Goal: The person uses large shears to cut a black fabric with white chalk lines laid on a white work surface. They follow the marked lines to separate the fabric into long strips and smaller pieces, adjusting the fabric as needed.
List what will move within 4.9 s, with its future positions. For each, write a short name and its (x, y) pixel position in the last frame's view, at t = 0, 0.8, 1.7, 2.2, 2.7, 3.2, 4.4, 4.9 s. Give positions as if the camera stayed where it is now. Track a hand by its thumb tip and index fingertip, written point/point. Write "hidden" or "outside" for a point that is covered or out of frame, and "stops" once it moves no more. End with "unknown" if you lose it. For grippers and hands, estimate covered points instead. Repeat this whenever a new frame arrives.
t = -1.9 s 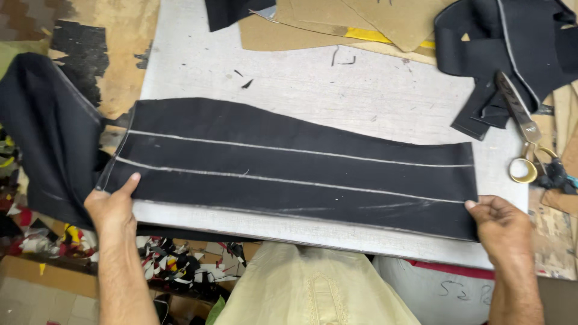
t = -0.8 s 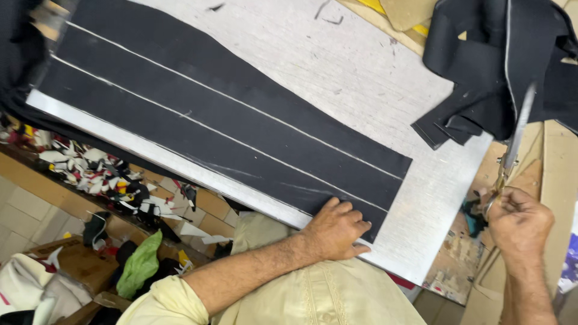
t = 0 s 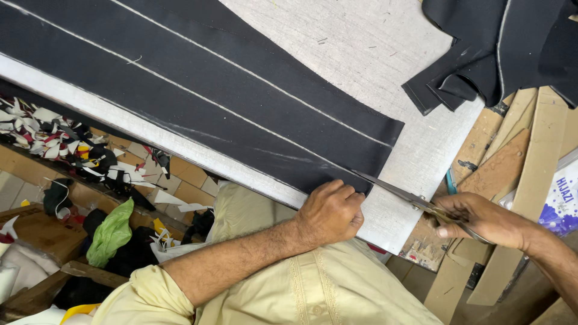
large brass-handled shears: (421, 203) (410, 202) (363, 173) (343, 162) (317, 145) (295, 136) (286, 131) (265, 118)
black fabric panel with curved edge: (185, 77) (185, 77) (183, 61) (176, 56) (178, 52) (182, 52) (195, 58) (192, 56)
left hand: (355, 208)/(358, 195) (357, 207)/(360, 197) (354, 217)/(361, 207) (354, 220)/(363, 213) (349, 213)/(360, 205) (350, 214)/(361, 204) (198, 131)/(202, 119) (195, 129)/(200, 118)
right hand: (431, 234)/(438, 226) (416, 225)/(432, 229) (369, 199)/(387, 199) (350, 186)/(373, 189) (328, 170)/(353, 171) (303, 160)/(325, 164) (295, 155)/(321, 160) (276, 147)/(304, 148)

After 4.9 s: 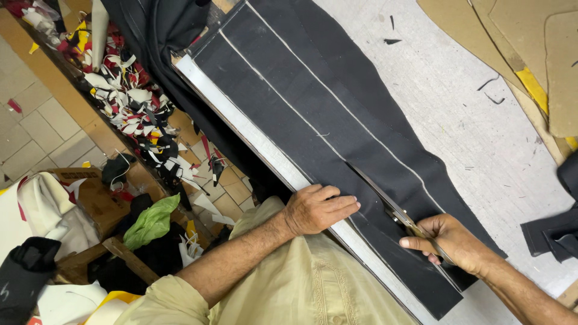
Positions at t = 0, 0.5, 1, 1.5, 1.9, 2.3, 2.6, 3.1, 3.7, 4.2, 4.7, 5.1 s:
large brass-handled shears: (398, 215) (383, 199) (373, 181) (359, 164) (345, 149) (334, 137) (327, 129) (307, 108) (289, 91) (287, 89) (275, 91) (504, 253)
black fabric panel with curved edge: (343, 135) (351, 138) (355, 131) (366, 141) (368, 134) (371, 133) (374, 129) (376, 118) (385, 111) (385, 106) (371, 118) (340, 121)
long black fabric strip: hidden hidden hidden hidden hidden hidden hidden hidden hidden hidden (325, 169) (371, 152)
left hand: (347, 209)/(357, 203) (346, 211)/(355, 205) (346, 212)/(353, 204) (345, 209)/(349, 202) (344, 207)/(346, 202) (344, 207)/(344, 201) (342, 210)/(343, 204) (343, 207)/(339, 205) (343, 209)/(337, 208) (344, 214)/(336, 214) (333, 211)/(341, 207) (411, 144)/(437, 123)
right hand: (398, 242)/(424, 253) (382, 224)/(405, 233) (368, 204)/(392, 212) (353, 186)/(380, 194) (342, 171)/(364, 178) (331, 155)/(353, 162) (322, 148)/(340, 157) (301, 127)/(321, 137) (283, 104)/(301, 118) (279, 106)/(297, 117) (268, 113)/(291, 120) (478, 263)/(475, 275)

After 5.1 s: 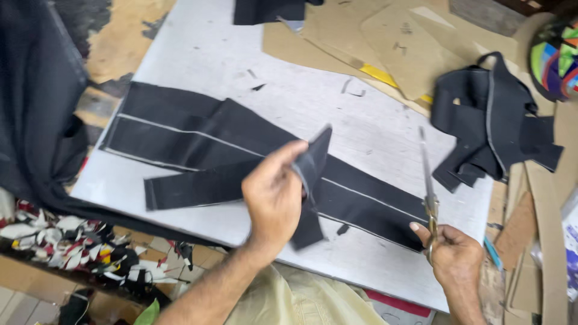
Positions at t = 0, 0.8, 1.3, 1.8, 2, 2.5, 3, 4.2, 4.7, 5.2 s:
large brass-handled shears: (431, 206) (477, 204) (474, 206) (474, 206) (474, 206) (474, 206) (472, 201) (468, 262) (467, 258) (448, 251)
black fabric panel with curved edge: (262, 155) (262, 155) (283, 168) (280, 197) (273, 185) stops
long black fabric strip: (303, 172) (421, 75) stops
left hand: (293, 170)/(300, 147) (139, 174)/(104, 180) (139, 129)/(132, 128) (126, 161)/(118, 156) (142, 168)/(94, 157) (275, 229)/(248, 187) (439, 289)/(431, 262) (442, 279)/(443, 264) (435, 276)/(436, 264) (444, 283)/(445, 269)
right hand: (417, 225)/(422, 235) (480, 243)/(491, 232) (416, 234)/(421, 239) (423, 255)/(425, 262) (418, 255)/(436, 255) (452, 265)/(484, 251) (471, 239)/(482, 232) (486, 290)/(490, 281) (482, 283)/(495, 281) (461, 275)/(478, 271)

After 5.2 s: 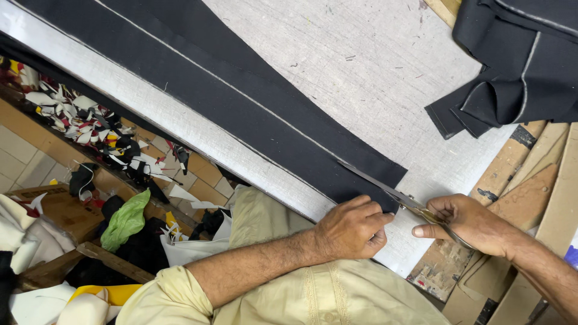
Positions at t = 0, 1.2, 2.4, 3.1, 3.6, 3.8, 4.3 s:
large brass-handled shears: (409, 204) (385, 189) (343, 161) (319, 137) (319, 135) (312, 135) (313, 131)
left hand: (380, 230)/(388, 216) (302, 155)/(237, 102) (297, 158)/(235, 100) (226, 109)/(153, 52) stops
right hand: (411, 231)/(436, 234) (386, 214)/(413, 220) (341, 188)/(366, 191) (321, 165)/(347, 167) (321, 160)/(348, 163) (314, 158)/(339, 164) (317, 157)/(338, 160)

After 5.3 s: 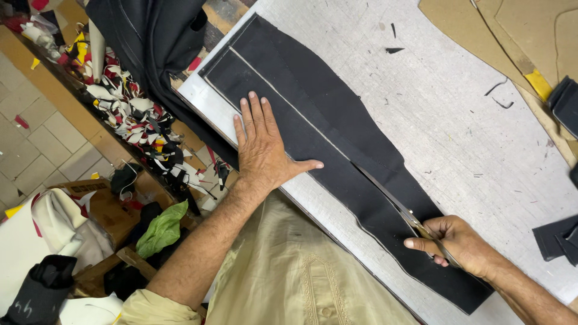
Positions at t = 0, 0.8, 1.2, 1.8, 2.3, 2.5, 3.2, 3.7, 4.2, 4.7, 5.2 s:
large brass-handled shears: (410, 219) (396, 199) (381, 181) (367, 165) (367, 167) (363, 163) (346, 147) (332, 134) (318, 121) (303, 107) (295, 102)
left hand: (318, 165)/(264, 102) (320, 167)/(265, 101) (320, 168)/(264, 102) (290, 144)/(235, 74) (289, 143)/(237, 77) (289, 142)/(235, 76) (288, 141)/(235, 77) (287, 142)/(234, 78) (287, 142)/(236, 81) (286, 140)/(235, 82) (284, 142)/(229, 80)
right hand: (406, 243)/(431, 252) (392, 222)/(415, 228) (376, 205)/(399, 212) (361, 188)/(388, 193) (361, 187)/(382, 193) (355, 182)/(375, 192) (338, 165)/(355, 172) (322, 152)/(340, 157) (306, 138)/(326, 144) (292, 125)/(310, 126) (292, 120)/(313, 121)

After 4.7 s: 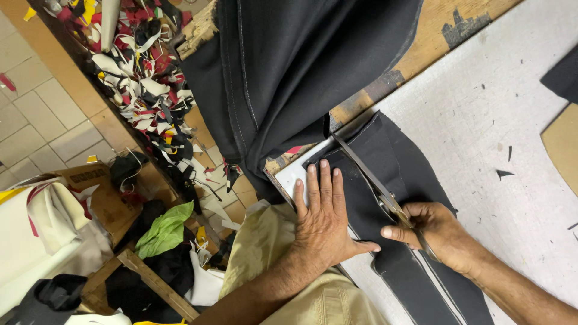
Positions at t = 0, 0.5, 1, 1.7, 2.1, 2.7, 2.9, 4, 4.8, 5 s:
large brass-handled shears: (391, 205) (387, 201) (487, 237) (487, 237) (487, 237) (522, 269) (556, 294) (556, 294) (544, 289) (536, 293)
black fabric panel with curved edge: (429, 197) (429, 197) (429, 197) (429, 197) (429, 197) (398, 219) (396, 221) (385, 220) (426, 261) (428, 265)
long black fabric strip: (402, 275) (402, 275) (417, 296) outside outside outside stops
narrow black fabric offcut: hidden hidden (450, 256) (450, 256) (450, 256) (450, 256) (450, 256) outside outside hidden
left hand: (377, 247)/(333, 172) (375, 251)/(328, 171) (331, 190)/(329, 151) (369, 232)/(376, 229) (496, 163)/(537, 138) (380, 142)/(370, 121) (371, 137)/(361, 121) (372, 176)/(370, 167) (374, 219)/(384, 212) (375, 222)/(379, 218)
right hand: (385, 232)/(402, 236) (389, 231)/(409, 236) outside outside outside (511, 301)/(536, 287) (473, 299)/(506, 295) outside (505, 306)/(524, 310) (507, 303)/(510, 308)

